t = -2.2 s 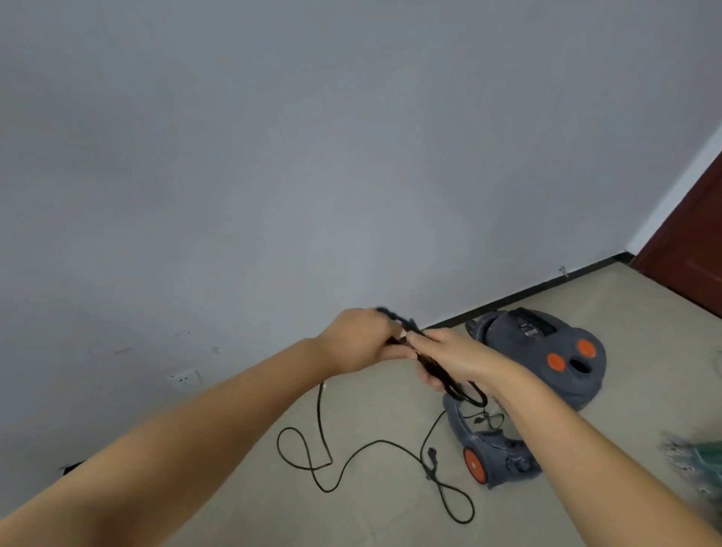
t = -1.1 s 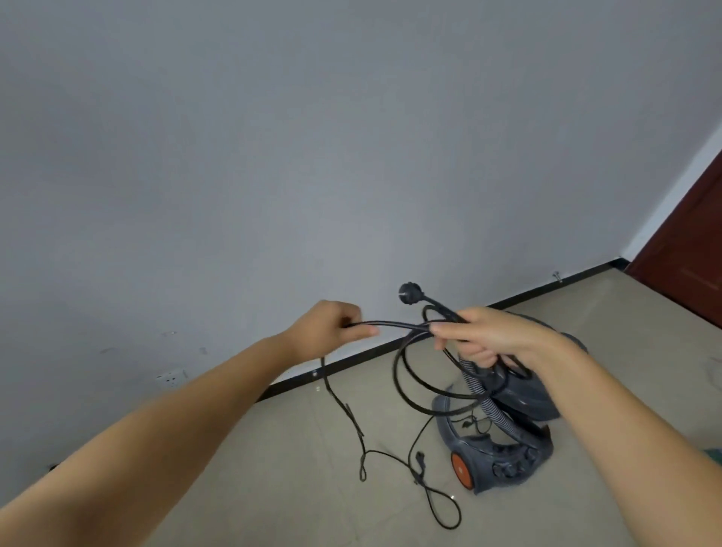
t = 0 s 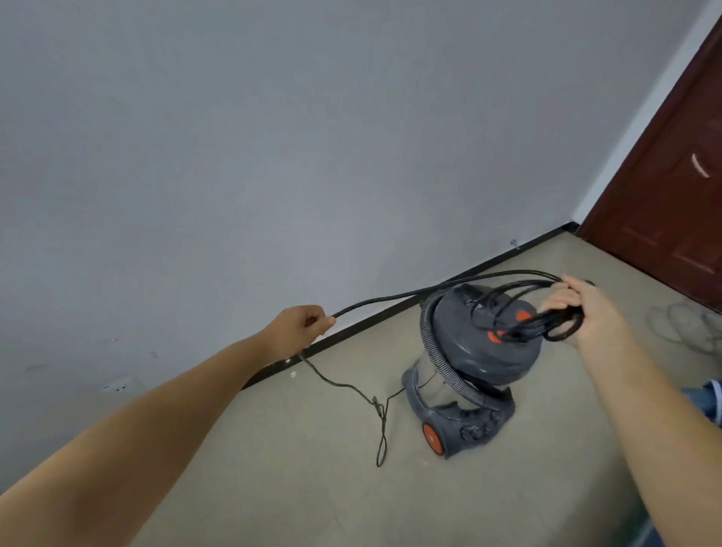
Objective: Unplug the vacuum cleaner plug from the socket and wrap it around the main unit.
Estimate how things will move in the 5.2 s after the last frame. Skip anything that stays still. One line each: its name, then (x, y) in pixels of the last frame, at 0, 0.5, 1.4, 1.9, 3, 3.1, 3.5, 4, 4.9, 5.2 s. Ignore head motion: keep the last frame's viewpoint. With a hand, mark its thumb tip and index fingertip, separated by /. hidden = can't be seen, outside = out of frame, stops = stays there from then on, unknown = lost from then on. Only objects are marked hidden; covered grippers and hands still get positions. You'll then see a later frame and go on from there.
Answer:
black power cord with plug: (536, 316) (482, 303) (487, 263) (486, 243) (479, 286) (480, 282) (446, 293) (446, 308) (451, 305) (436, 309)
left hand: (334, 316)/(320, 335) (465, 283)/(447, 296) (427, 278)/(417, 280) (401, 242)/(389, 256) (480, 278)/(484, 271) (473, 283)/(474, 276) (447, 304)/(444, 299) (453, 324)/(445, 319) (478, 316)/(467, 317) (449, 320)/(447, 317)
right hand: (541, 274)/(568, 289) (460, 282)/(456, 302) (466, 250)/(451, 266) (503, 204)/(508, 221) (477, 290)/(486, 282) (479, 286)/(484, 282) (453, 309)/(449, 298) (461, 321)/(456, 315) (478, 310)/(481, 303) (474, 308)/(481, 302)

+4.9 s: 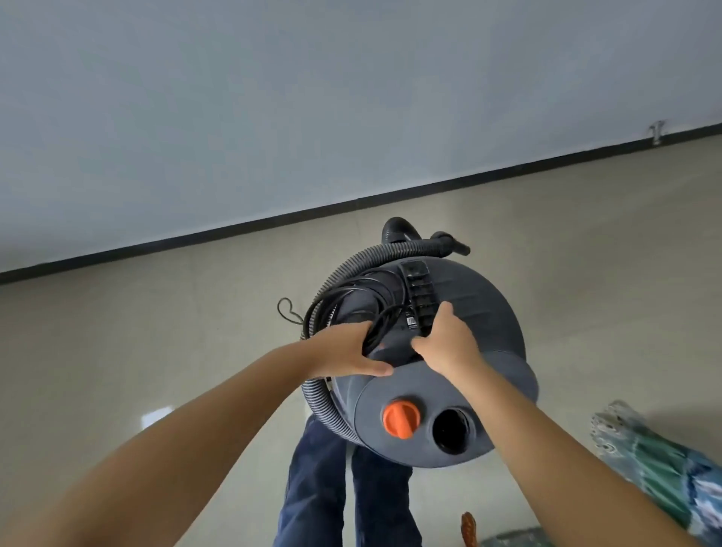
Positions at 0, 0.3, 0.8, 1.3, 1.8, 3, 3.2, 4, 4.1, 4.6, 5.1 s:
black power cord with plug: (359, 312) (339, 300) (362, 308) (365, 306) (368, 317) (368, 314) (366, 316) (366, 313) (367, 313) (364, 304) (371, 306)
left hand: (389, 367)/(381, 344) (348, 334)/(352, 323) (362, 348)/(369, 331) (397, 340)/(383, 327) (418, 337)/(410, 346) (422, 353)/(416, 332) (405, 348)/(406, 305) (415, 312)/(394, 326) (415, 315)/(398, 330) (396, 315)/(390, 317) (408, 347)/(418, 303)
right hand: (416, 335)/(435, 319) (407, 330)/(432, 322) (405, 328)/(420, 317) (405, 324)/(419, 317) (430, 311)/(417, 311) (426, 285)/(399, 306) (428, 278)/(399, 303) (429, 282)/(404, 295) (429, 280)/(406, 294) (427, 277)/(402, 302) (432, 272)/(404, 301)

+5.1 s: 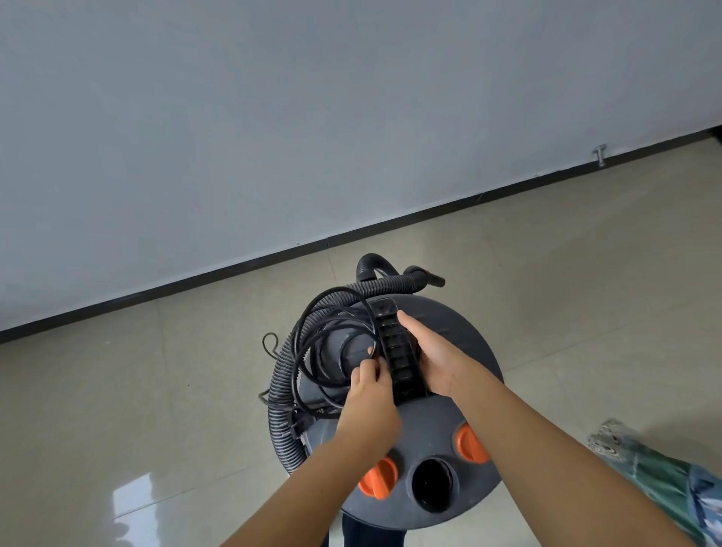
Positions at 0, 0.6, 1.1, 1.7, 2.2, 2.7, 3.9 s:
black power cord with plug: (336, 352) (384, 353) (491, 372) (659, 345) outside outside outside
gray vacuum cleaner with orange knobs: (391, 403) (391, 403) (525, 404) (680, 384) outside outside outside
left hand: (377, 393)/(384, 344) (383, 358)/(420, 304) (524, 357)/(565, 308) (697, 319)/(711, 307) outside outside outside
right hand: (395, 310)/(370, 344) (404, 312)/(406, 327) (514, 326)/(525, 332) (712, 337)/outside outside outside outside

